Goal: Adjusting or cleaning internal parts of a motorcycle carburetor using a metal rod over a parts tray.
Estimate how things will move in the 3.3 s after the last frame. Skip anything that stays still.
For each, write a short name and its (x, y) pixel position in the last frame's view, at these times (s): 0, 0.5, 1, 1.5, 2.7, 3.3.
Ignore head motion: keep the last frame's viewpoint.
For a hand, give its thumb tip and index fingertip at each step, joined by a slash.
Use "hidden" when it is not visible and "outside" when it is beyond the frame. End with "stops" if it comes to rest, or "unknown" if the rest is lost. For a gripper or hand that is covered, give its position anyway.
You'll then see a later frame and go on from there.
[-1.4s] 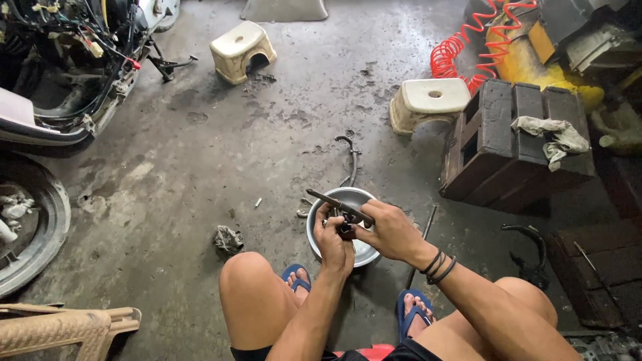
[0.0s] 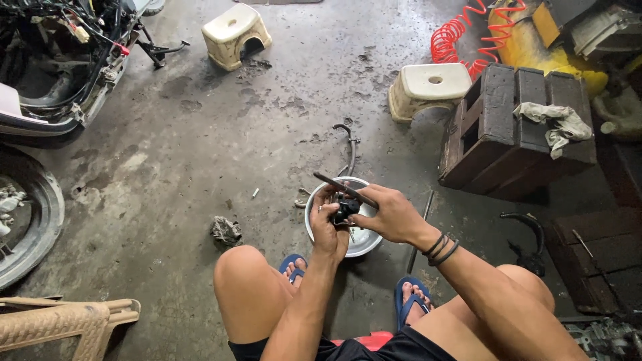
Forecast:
black and silver carburetor part: (345, 209) (356, 189) (377, 171) (408, 151) (367, 184) (373, 189)
long metal T-handle rod wrench: (363, 199) (384, 184) (419, 173) (458, 153) (387, 168) (404, 170)
small thin metal piece: (343, 225) (335, 222) (340, 230) (330, 227) hidden hidden
left hand: (340, 207)/(333, 187) (326, 205)/(318, 180) (328, 210)/(339, 186) (328, 228)/(326, 225) (360, 177)/(348, 192) (363, 188)/(355, 200)
right hand: (350, 218)/(351, 198) (364, 201)/(364, 179) (389, 183)/(391, 158) (417, 166)/(424, 143) (371, 171)/(362, 164) (380, 163)/(367, 171)

